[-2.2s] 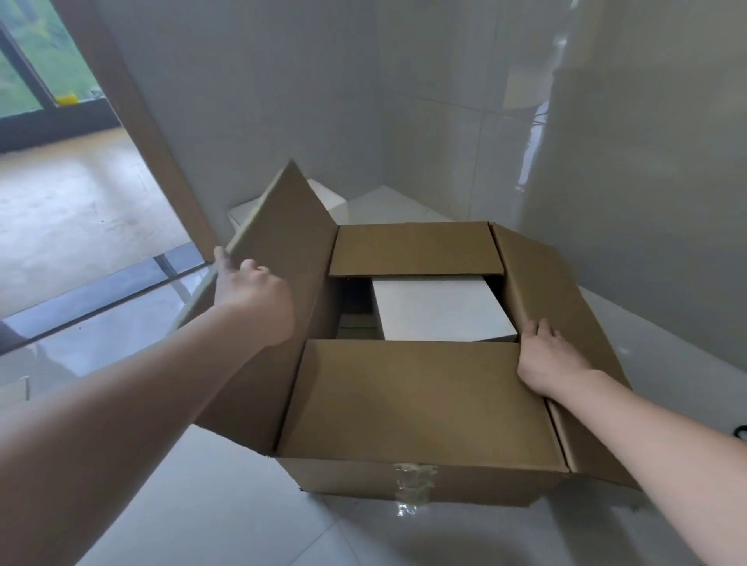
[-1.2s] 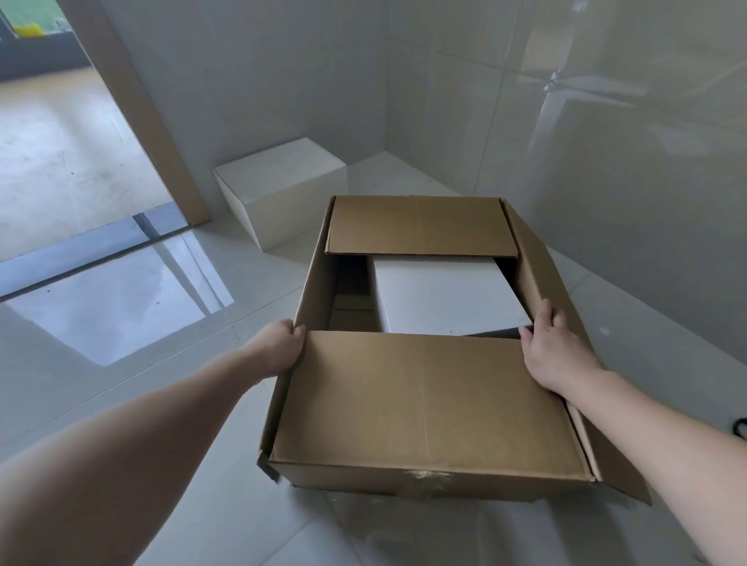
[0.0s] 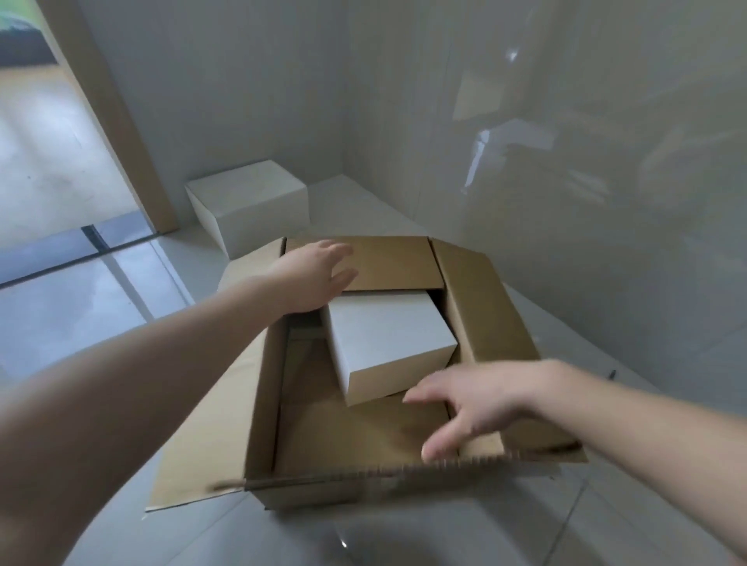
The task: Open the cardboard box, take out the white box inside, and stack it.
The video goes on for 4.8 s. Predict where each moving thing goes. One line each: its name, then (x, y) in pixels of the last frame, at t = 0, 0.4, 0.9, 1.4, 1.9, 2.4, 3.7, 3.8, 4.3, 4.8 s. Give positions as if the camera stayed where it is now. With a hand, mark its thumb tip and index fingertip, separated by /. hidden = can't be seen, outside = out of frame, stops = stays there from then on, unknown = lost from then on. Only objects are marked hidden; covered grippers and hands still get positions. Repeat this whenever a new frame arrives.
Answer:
brown cardboard box: (368, 414) (371, 404) (346, 406) (348, 391) (274, 338) (271, 287) (355, 385) stops
white box with pen mark: (388, 338) (388, 338) (388, 338) (388, 338) (388, 338) (388, 338) (393, 338) (394, 338) (388, 317) (365, 170)
left hand: (358, 265)/(353, 243) (361, 281)/(357, 257) (339, 292)/(336, 270) (321, 290)/(320, 274) (291, 287)/(273, 260) (281, 295)/(272, 258) (353, 319)/(337, 325) (357, 319)/(337, 325) (344, 292)/(326, 297) (302, 85)/(273, 89)
right hand: (424, 454)/(402, 398) (386, 461)/(387, 460) (356, 462)/(386, 443) (371, 333)/(382, 324) (347, 296)/(357, 261) (333, 226)/(348, 198) (408, 297)/(434, 311) (406, 297)/(436, 312) (403, 284)/(423, 309) (409, 95)/(434, 154)

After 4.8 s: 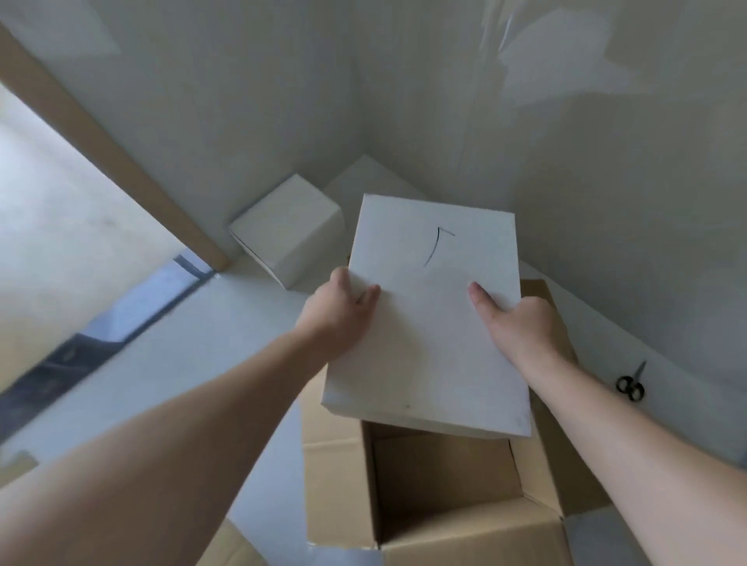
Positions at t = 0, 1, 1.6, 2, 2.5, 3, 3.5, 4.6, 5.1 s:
white box with pen mark: (430, 313) (285, 184) (275, 193) (279, 198) (286, 190) (323, 146) (332, 139) (331, 140) (322, 141)
plain white box: (287, 230) (287, 230) (273, 233) (264, 234) (252, 237) (308, 200) (324, 193) (323, 193) (311, 179)
left hand: (374, 284)/(349, 291) (261, 148)/(259, 142) (242, 193)/(222, 182) (222, 227)/(247, 262) (251, 222)/(278, 229) (306, 177)/(327, 182) (326, 176)/(332, 186) (355, 201)/(322, 185) (320, 196)/(312, 179)
right hand: (474, 285)/(498, 327) (301, 171)/(303, 196) (284, 194)/(321, 200) (299, 183)/(334, 161) (303, 174)/(320, 156) (316, 177)/(334, 141) (327, 163)/(339, 128) (328, 166)/(338, 129) (330, 144)/(346, 121)

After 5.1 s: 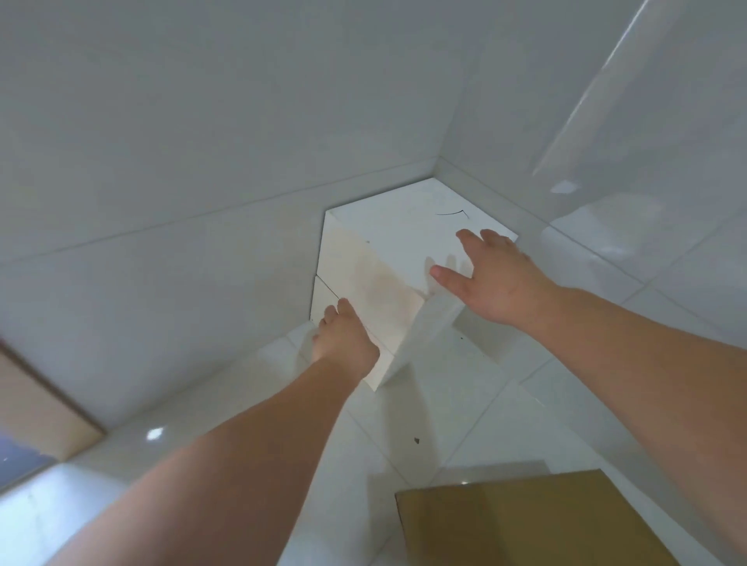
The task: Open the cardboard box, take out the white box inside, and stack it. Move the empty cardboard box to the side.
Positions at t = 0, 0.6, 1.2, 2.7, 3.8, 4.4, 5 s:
brown cardboard box: (525, 523) (525, 523) (525, 523) outside outside outside outside
plain white box: (329, 301) (465, 432) stops
left hand: (357, 346)/(345, 309) outside/(713, 565) unknown
right hand: (433, 263)/(462, 230) outside unknown

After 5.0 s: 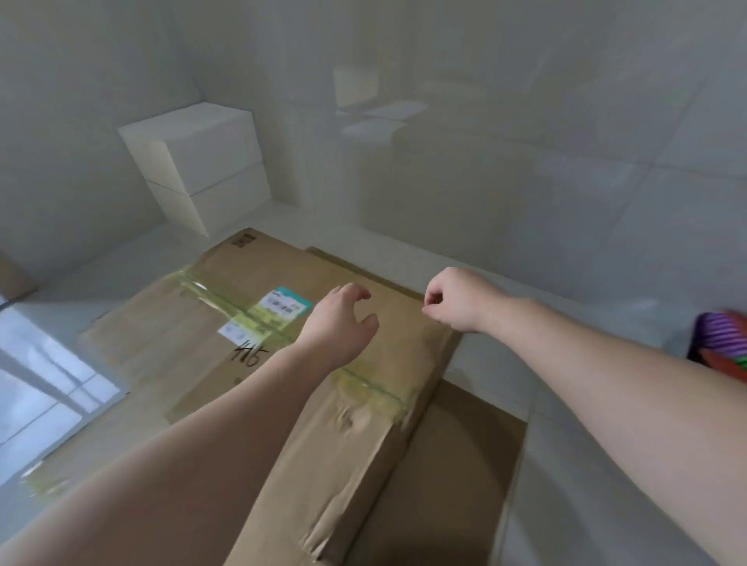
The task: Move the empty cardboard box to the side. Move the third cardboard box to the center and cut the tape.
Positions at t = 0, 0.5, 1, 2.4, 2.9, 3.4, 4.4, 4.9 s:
black-handled scissors: (527, 316) (527, 316) (531, 315) (489, 363) (486, 415) (479, 397) (464, 393) (447, 392)
left hand: (373, 311)/(366, 289) (465, 307)/(460, 292) (461, 311)/(458, 317) (403, 395)/(394, 378) (388, 442)/(347, 435) (382, 434)/(359, 444) (371, 430)/(351, 444) (370, 441)/(351, 453)
right hand: (426, 306)/(428, 315) (537, 331)/(531, 336) (516, 337)/(516, 326) (496, 383)/(489, 364) (489, 450)/(475, 401) (479, 423)/(471, 387) (466, 413)/(449, 378) (461, 386)/(442, 381)

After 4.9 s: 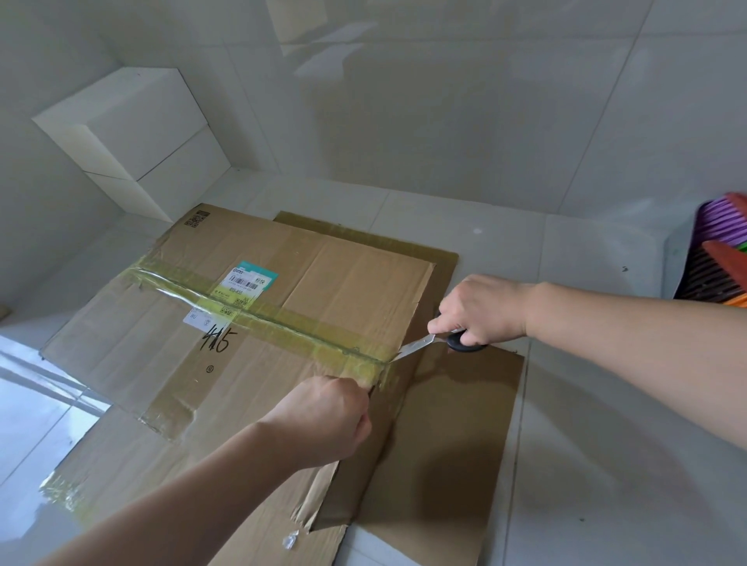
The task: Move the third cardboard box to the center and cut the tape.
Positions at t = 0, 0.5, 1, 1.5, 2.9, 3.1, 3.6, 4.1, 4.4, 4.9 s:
brown cardboard box: (257, 333) (255, 337) (250, 361) (239, 365) (246, 356) (247, 354) (257, 346) stops
black-handled scissors: (437, 338) (428, 340) (405, 369) (383, 397) (394, 408) (411, 394) (417, 401) (433, 384) (448, 386) (452, 388)
left hand: (362, 404)/(345, 419) (357, 410)/(340, 424) (321, 456)/(303, 474) (293, 475)/(274, 488) (303, 459)/(286, 475) (319, 447)/(302, 465) (342, 431)/(325, 449) (356, 419)/(337, 440) (353, 411)/(331, 433) (359, 411)/(340, 431)
right hand: (450, 330)/(431, 329) (444, 343)/(433, 331) (422, 374)/(423, 359) (399, 420)/(403, 380) (407, 427)/(414, 407) (446, 414)/(450, 399) (427, 429)/(434, 403) (441, 390)/(452, 387) (453, 405)/(463, 388) (442, 421)/(450, 412)

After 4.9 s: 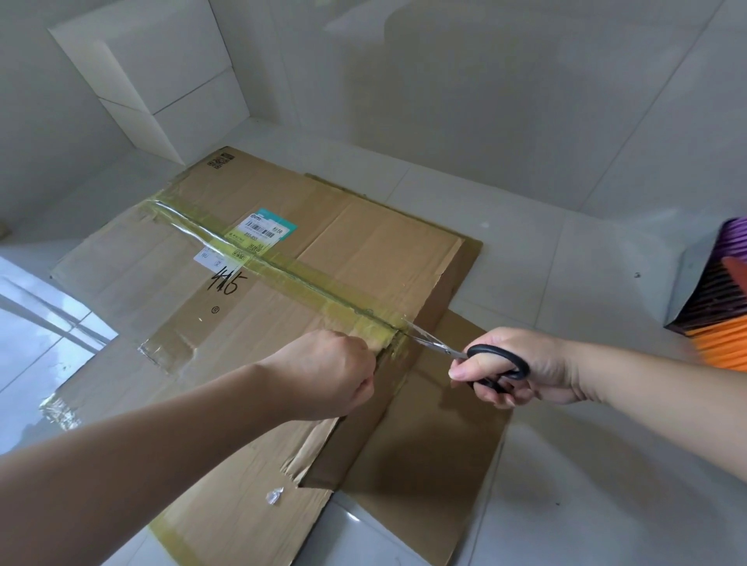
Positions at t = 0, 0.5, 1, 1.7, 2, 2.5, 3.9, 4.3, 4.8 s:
brown cardboard box: (268, 289) (270, 289) (271, 289) (275, 297) (278, 303) (272, 289) (290, 306) (293, 305) (284, 305)
black-handled scissors: (463, 357) (448, 353) (437, 340) (420, 331) (403, 323) (380, 312) (317, 292) (305, 289) (285, 279)
left hand: (366, 368)/(346, 384) (372, 368)/(350, 383) (379, 373)/(361, 388) (394, 383)/(375, 391) (398, 387)/(380, 393) (336, 320)/(319, 331) (160, 255)/(122, 245) (167, 261)/(124, 247) (172, 266)/(125, 245)
right hand: (452, 385)/(455, 381) (426, 369)/(436, 382) (413, 353)/(428, 368) (396, 352)/(419, 354) (381, 335)/(405, 344) (350, 326)/(377, 335) (291, 305)/(330, 312) (281, 310)/(323, 308) (260, 294)/(303, 299)

